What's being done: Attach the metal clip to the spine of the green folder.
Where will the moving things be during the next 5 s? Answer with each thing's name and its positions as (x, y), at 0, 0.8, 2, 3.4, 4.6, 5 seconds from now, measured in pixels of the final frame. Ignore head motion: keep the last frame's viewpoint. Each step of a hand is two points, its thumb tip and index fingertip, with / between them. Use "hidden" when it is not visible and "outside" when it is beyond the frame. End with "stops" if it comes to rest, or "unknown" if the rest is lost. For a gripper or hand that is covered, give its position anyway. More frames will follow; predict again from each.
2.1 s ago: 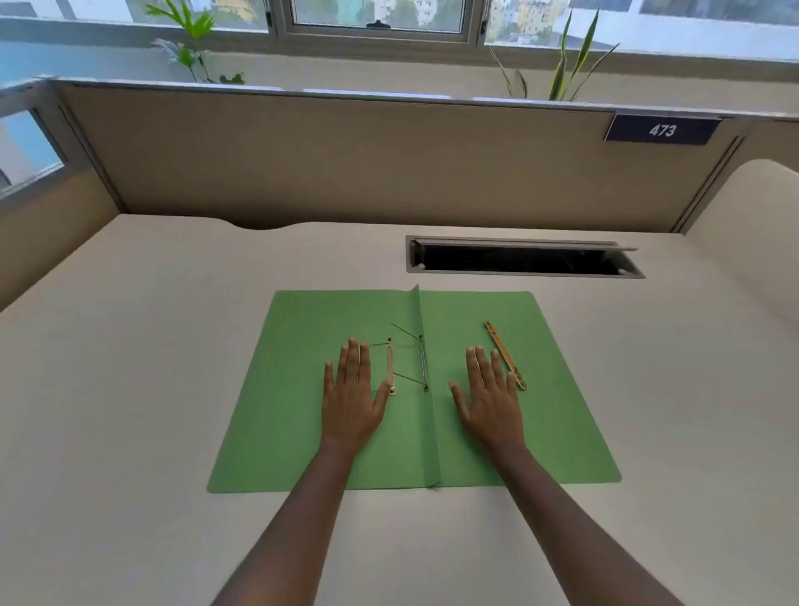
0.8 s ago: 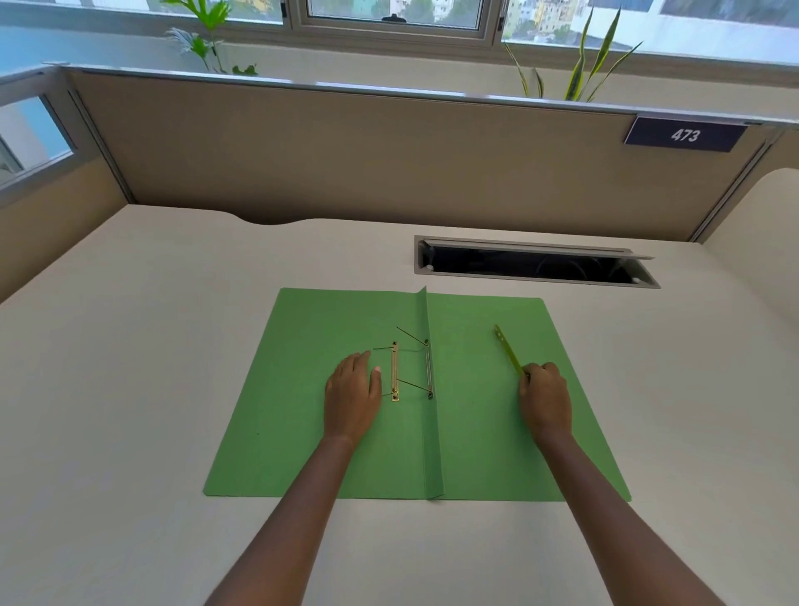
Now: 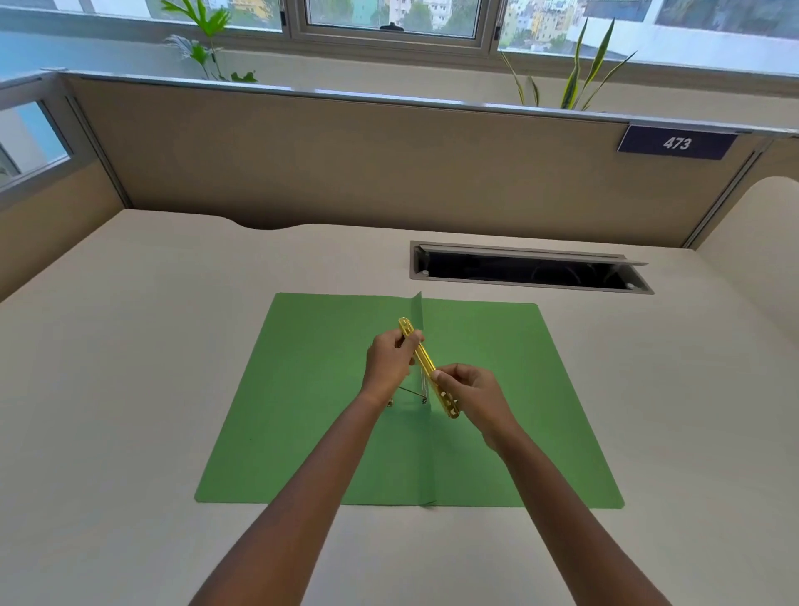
gold metal clip bar: (428, 366) (418, 358) (423, 362) (432, 383) stops
left hand: (414, 330)/(422, 339) (397, 326)/(417, 332) (417, 380)/(421, 380) (428, 399)/(433, 358) (426, 397)/(433, 371) (425, 397)/(434, 369)
right hand: (437, 373)/(429, 376) (422, 360)/(418, 366) (422, 360)/(424, 368) (441, 352)/(440, 349) (428, 346)/(430, 344) (423, 341)/(427, 341)

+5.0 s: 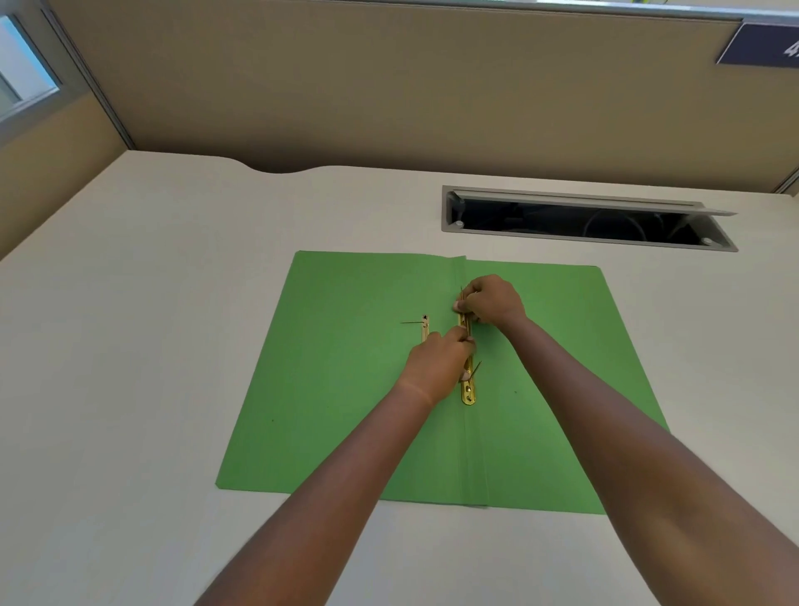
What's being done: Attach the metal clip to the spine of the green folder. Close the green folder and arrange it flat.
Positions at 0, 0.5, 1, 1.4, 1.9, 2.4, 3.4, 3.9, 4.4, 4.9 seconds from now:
green paper folder: (457, 374) (457, 374) (457, 374) (457, 374) (457, 374) (457, 374) (466, 378) (506, 389) (595, 367) (573, 379)
left hand: (458, 369)/(469, 337) (458, 371)/(468, 341) (460, 371)/(470, 336) (459, 369)/(468, 336) (461, 370)/(470, 334) (378, 344)/(371, 323) (276, 311)/(258, 313) (427, 165)/(449, 203) (534, 327)/(523, 333) (483, 364)/(474, 363)
right hand: (457, 305)/(461, 305) (490, 336)/(484, 331) (478, 397)/(476, 386) (471, 421)/(472, 418) (478, 430)/(480, 427) (492, 426)/(501, 394) (493, 427)/(505, 386) (550, 360)/(536, 346) (714, 285)/(662, 327) (649, 421)/(672, 390)

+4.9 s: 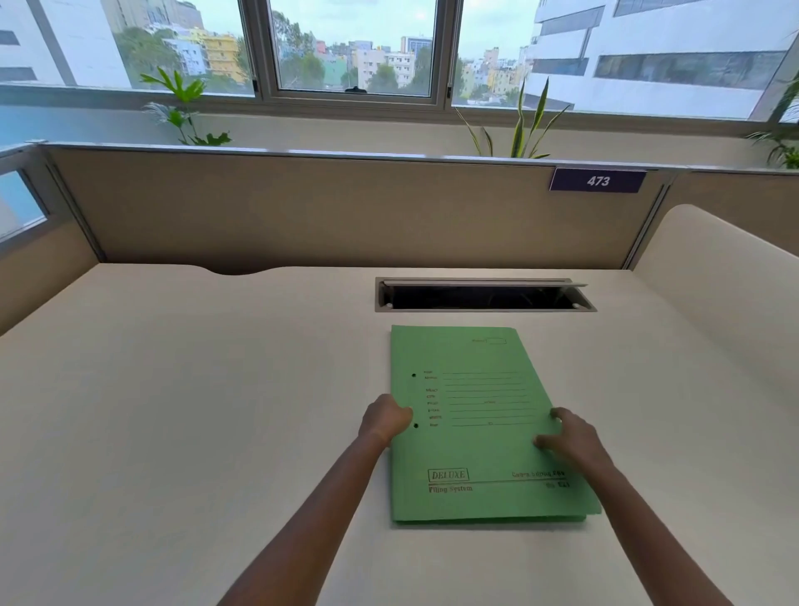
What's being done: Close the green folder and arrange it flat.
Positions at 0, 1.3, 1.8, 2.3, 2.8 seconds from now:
green paper folder: (477, 415) (398, 312) (338, 296) (317, 301) (318, 303)
left hand: (406, 411)/(402, 412) (323, 345)/(329, 334) (269, 338)/(268, 330) (249, 337)/(250, 331) (251, 340)/(248, 337)
right hand: (536, 442)/(552, 416) (459, 361)/(458, 357) (388, 331)/(393, 326) (360, 333)/(367, 331) (362, 334)/(377, 335)

